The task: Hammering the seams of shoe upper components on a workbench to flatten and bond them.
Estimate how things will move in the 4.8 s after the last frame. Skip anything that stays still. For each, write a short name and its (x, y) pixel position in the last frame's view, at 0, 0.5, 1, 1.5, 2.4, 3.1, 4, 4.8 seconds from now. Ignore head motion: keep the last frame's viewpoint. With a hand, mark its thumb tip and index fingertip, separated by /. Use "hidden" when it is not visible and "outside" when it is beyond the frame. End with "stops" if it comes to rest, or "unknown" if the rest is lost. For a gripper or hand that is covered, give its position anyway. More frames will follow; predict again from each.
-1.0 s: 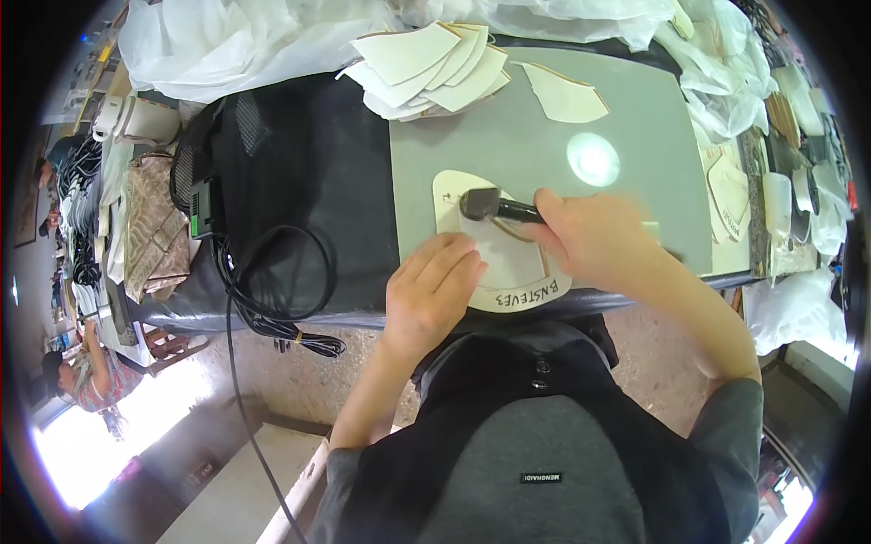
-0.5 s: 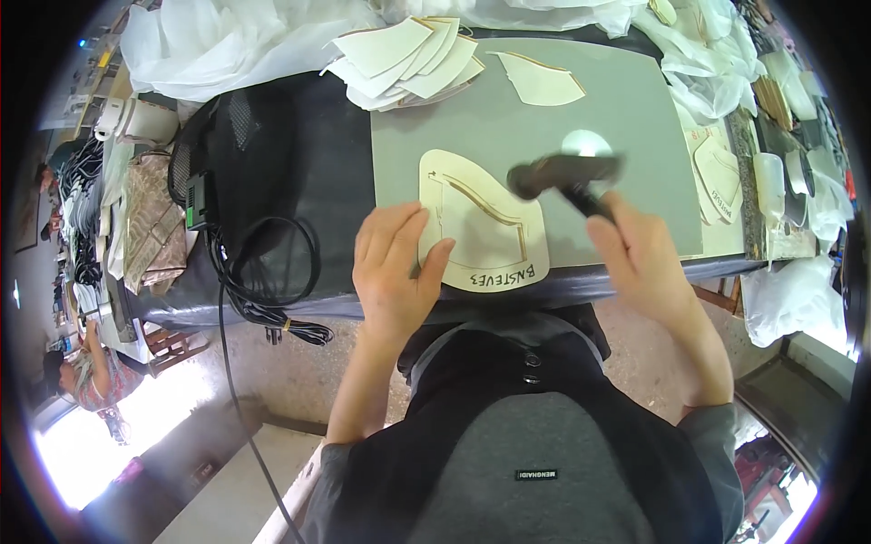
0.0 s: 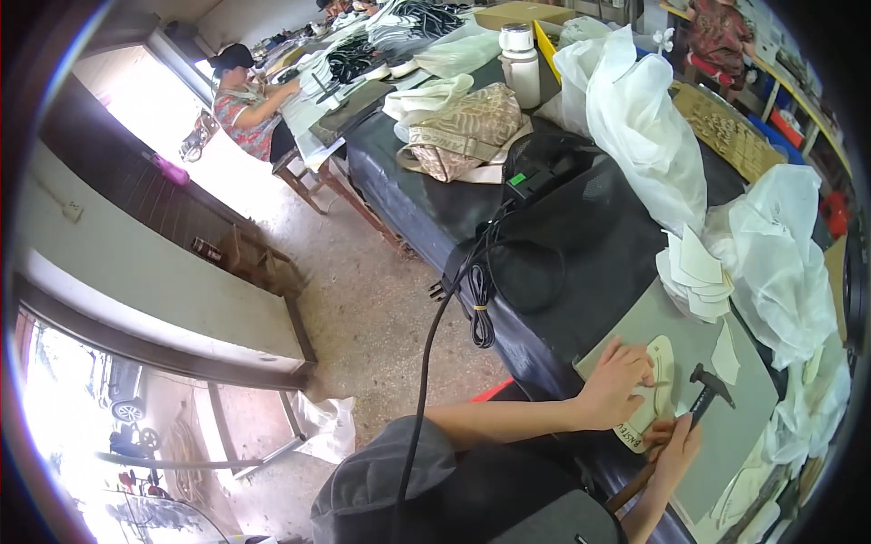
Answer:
hammer with wooden handle: (685, 427) (712, 417) (712, 414) (705, 418) (678, 446) (679, 444) (685, 419) (678, 445)
cream shoe upper piece: (644, 385) (689, 226) (683, 237) stops
cream shoe upper piece: (725, 356) (725, 356) (721, 338) (738, 353) (647, 390) (645, 393) (648, 405) (647, 414)
cream template marked BNSTEVE3: (645, 396) (645, 396) (645, 396) (645, 396) (658, 397) (657, 396) (667, 388) (667, 388)
left hand: (636, 397)/(647, 379) (689, 214)/(667, 178) (710, 334)/(723, 294) (744, 326)/(751, 313) (646, 369)/(662, 362) (646, 374)/(655, 364) (650, 392)/(657, 378) (653, 395)/(663, 397)
right hand: (689, 413)/(674, 418) (733, 393)/(716, 398) (740, 404)/(731, 398) (738, 403)/(728, 400) (693, 418)/(676, 428) (691, 416)/(675, 425) (687, 400)/(675, 411) (672, 451)/(679, 468)

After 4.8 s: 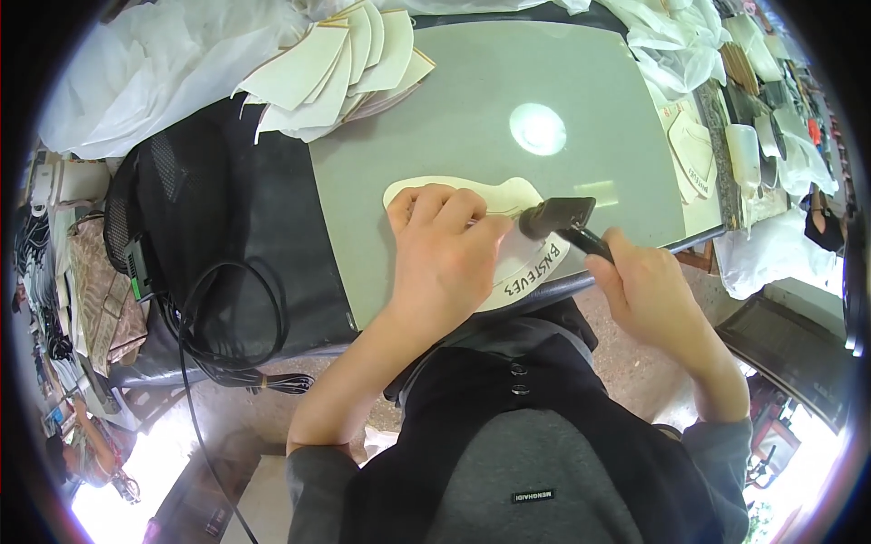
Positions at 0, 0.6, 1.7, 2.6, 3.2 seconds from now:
hammer with wooden handle: (588, 241) (593, 225) (567, 239) (540, 242) (530, 234)
cream shoe upper piece: (512, 253) (512, 248) (497, 252) (483, 257) (478, 256)
left hand: (493, 235)/(506, 226) (486, 240)/(504, 223) (454, 240)/(477, 220) (452, 240)/(462, 218) (440, 239)/(450, 218)
right hand: (588, 260)/(617, 260) (589, 243)/(620, 243) (564, 258)/(597, 253) (543, 260)/(575, 251) (534, 253)/(567, 242)

